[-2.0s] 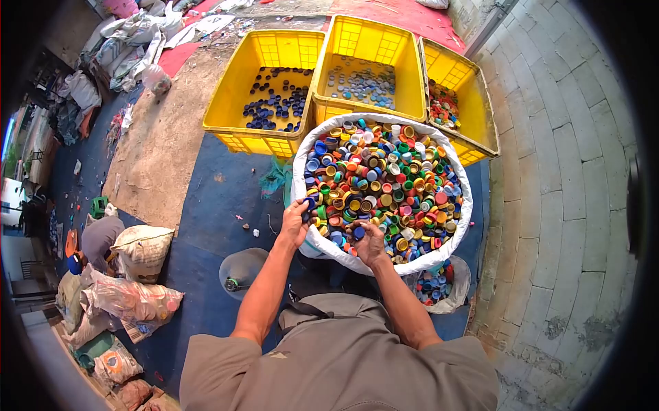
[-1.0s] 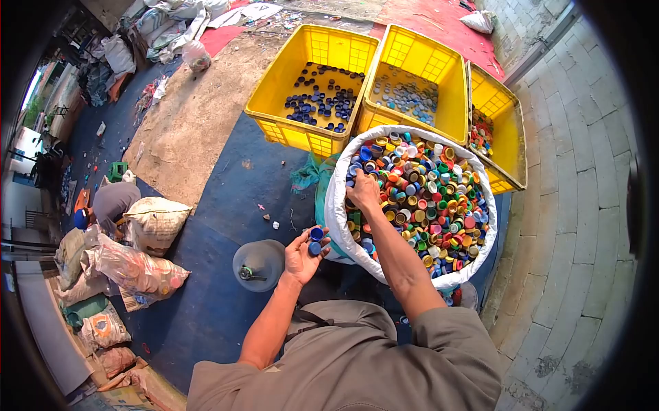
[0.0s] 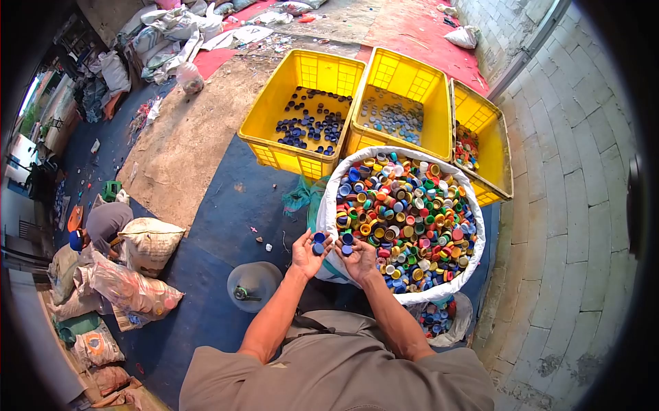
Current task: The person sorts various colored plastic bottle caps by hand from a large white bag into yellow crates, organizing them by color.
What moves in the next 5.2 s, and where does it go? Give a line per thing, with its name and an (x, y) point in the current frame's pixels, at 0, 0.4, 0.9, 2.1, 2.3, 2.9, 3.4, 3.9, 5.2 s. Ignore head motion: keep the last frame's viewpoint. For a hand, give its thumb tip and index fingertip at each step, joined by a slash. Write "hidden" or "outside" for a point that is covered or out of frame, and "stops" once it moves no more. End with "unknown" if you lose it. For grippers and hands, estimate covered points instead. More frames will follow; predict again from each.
light blue bottle caps: hidden hidden hidden hidden (395, 207) (357, 269) (347, 269) (347, 267) hidden
left hand: (307, 228)/(323, 230) (278, 147)/(302, 158) (342, 246)/(337, 241) (407, 211)/(398, 193) (404, 206)/(393, 199) (356, 254)/(361, 257) (342, 255)/(351, 256) (345, 253)/(349, 252) (399, 283)/(399, 273)
right hand: (353, 247)/(344, 236) (361, 164)/(353, 157) (379, 285)/(377, 268) (427, 294)/(432, 281) (424, 287)/(428, 276) (390, 218)/(403, 209) (391, 226)/(396, 214) (392, 260)/(394, 247) (449, 277)/(443, 278)

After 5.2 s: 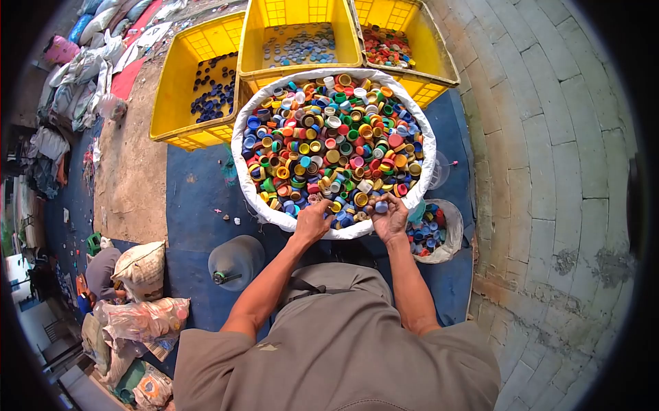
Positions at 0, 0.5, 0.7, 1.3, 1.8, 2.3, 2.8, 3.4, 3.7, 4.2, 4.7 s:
light blue bottle caps: hidden hidden (336, 203) (293, 211) (291, 209) (320, 203) (311, 199) (310, 180) (293, 47) hidden hidden
light blue bottle caps: (381, 207) (383, 218) (377, 214) (359, 202) (344, 192) (354, 191) (358, 194) (351, 185) (324, 43) hidden hidden
left hand: (335, 217)/(331, 206) (347, 216)/(344, 209) (335, 202)/(334, 195) (291, 205)/(295, 198) (288, 199)/(294, 194) (320, 189)/(323, 188) (308, 187)/(317, 180) (301, 166)/(310, 169) (266, 45)/(291, 61) (273, 174)/(271, 175) (296, 192)/(287, 187)
right hand: (392, 194)/(385, 197) (388, 200)/(386, 209) (356, 206)/(360, 202) (346, 205)/(351, 185) (347, 193)/(354, 182) (363, 185)/(354, 176) (361, 182)/(354, 176) (359, 177)/(349, 170) (360, 65)/(345, 60) (372, 190)/(375, 180) (357, 199)/(360, 194)

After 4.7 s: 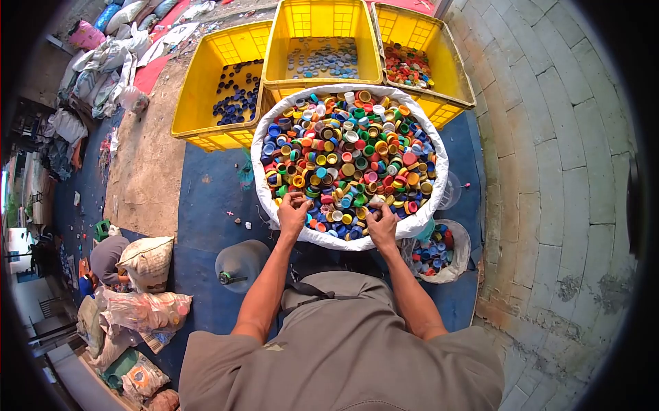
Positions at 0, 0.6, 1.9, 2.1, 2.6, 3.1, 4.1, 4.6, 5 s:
dark blue bottle caps: hidden hidden (259, 229) (265, 234) (263, 200) (267, 206) (277, 218) (283, 224) (293, 210)
dark blue bottle caps: hidden hidden hidden hidden hidden (335, 212) (340, 162) (341, 142) (351, 156)
left hand: (310, 201)/(302, 195) (306, 177)/(313, 161) (248, 211)/(255, 217) (256, 213)/(261, 218) (274, 197)/(266, 194) (271, 183)/(269, 169) (277, 211)/(280, 204) (282, 215)/(286, 208) (285, 200)/(296, 193)
right hand: (368, 213)/(372, 207) (359, 230)/(364, 224) (310, 160)/(318, 141) (306, 162)/(316, 143) (324, 166)/(332, 154) (347, 198)/(336, 191) (335, 146)/(341, 130) (339, 145)/(346, 131) (350, 149)/(344, 144)

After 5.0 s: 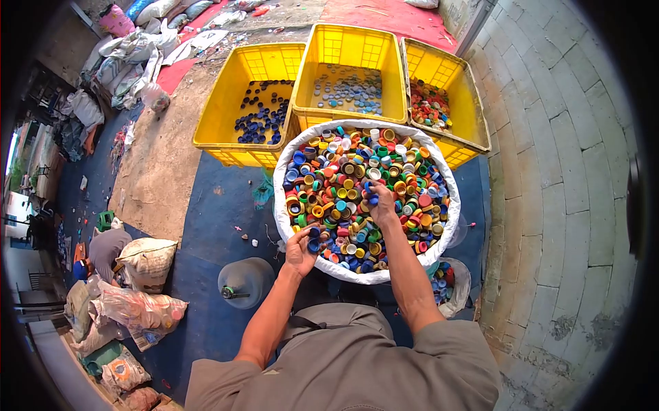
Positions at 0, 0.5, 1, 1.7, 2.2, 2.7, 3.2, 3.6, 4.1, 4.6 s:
dark blue bottle caps: (372, 194) (339, 243) hidden hidden hidden hidden hidden hidden hidden hidden
green bottle caps: hidden hidden hidden hidden hidden hidden hidden (386, 193) (342, 247) (334, 268)
left hand: (307, 230)/(317, 225) (294, 231)/(307, 226) (233, 162)/(255, 159) (321, 232)/(315, 228) (339, 220)/(329, 207) (351, 212)/(344, 191) (389, 199)/(392, 175) (393, 197)/(388, 180) (348, 234)/(347, 232) (339, 252)/(337, 252)
right hand: (372, 187)/(367, 181) (346, 240)/(338, 230) (303, 152)/(299, 136) (384, 259)/(383, 251) (403, 266)/(403, 263) (406, 274)/(407, 270) (407, 273)/(408, 268) (408, 265)/(409, 261) (399, 190)/(406, 173) (395, 179)/(389, 163)

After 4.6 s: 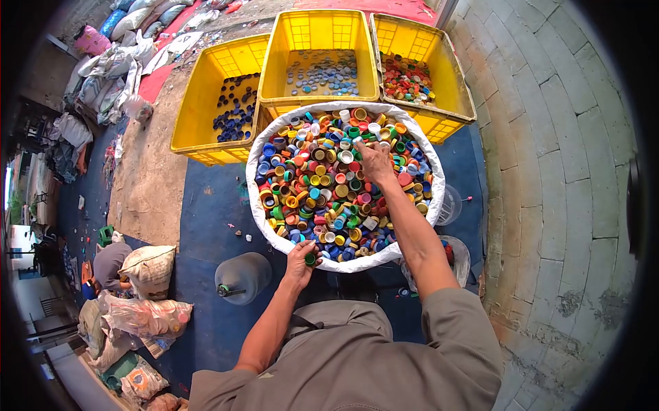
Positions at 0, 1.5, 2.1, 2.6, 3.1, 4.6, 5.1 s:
green bottle caps: (310, 259) hidden (304, 242) (308, 238) (344, 229) hidden hidden
green bottle caps: hidden (382, 249) (350, 224) (367, 233) (387, 242) hidden hidden
left hand: (313, 242)/(312, 242) (353, 204)/(346, 201) (299, 226)/(310, 226) (301, 222)/(314, 222) (337, 210)/(351, 213) (322, 229)/(319, 227) (315, 242)/(313, 242)
right hand: (367, 160)/(359, 144) (384, 233)/(381, 227) (360, 225)/(348, 212) (361, 217)/(361, 207) (396, 231)/(385, 220) (375, 212)/(381, 202) (365, 194)/(373, 174)

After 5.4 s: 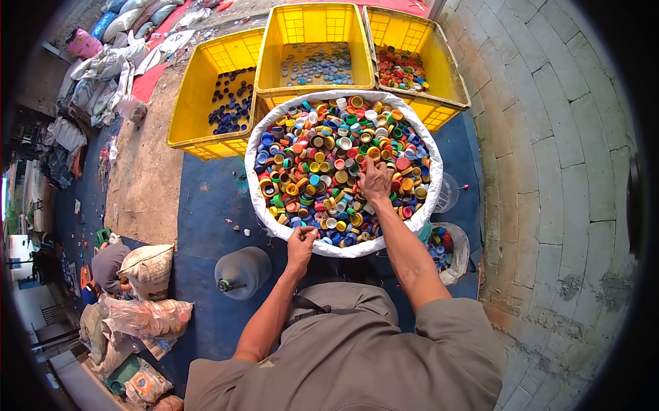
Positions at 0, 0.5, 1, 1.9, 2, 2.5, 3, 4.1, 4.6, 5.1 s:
red-orange bottle caps: hidden hidden hidden hidden hidden (357, 181) (323, 187) hidden hidden (348, 155)
left hand: (316, 230)/(314, 230) (353, 198)/(343, 186) (364, 188)/(354, 171) (368, 190)/(363, 176) (368, 191)/(360, 175) (370, 186)/(357, 171) (319, 187)/(324, 181) (335, 180)/(328, 178) (356, 154)/(342, 149) (349, 155)/(346, 155)
right hand: (360, 175)/(368, 157) (396, 200)/(402, 190) (404, 236)/(399, 224) (397, 238)/(394, 228) (397, 237)/(393, 228) (397, 237)/(393, 228) (372, 207)/(377, 208) (363, 194)/(368, 185) (395, 227)/(386, 219) (397, 228)/(391, 217)

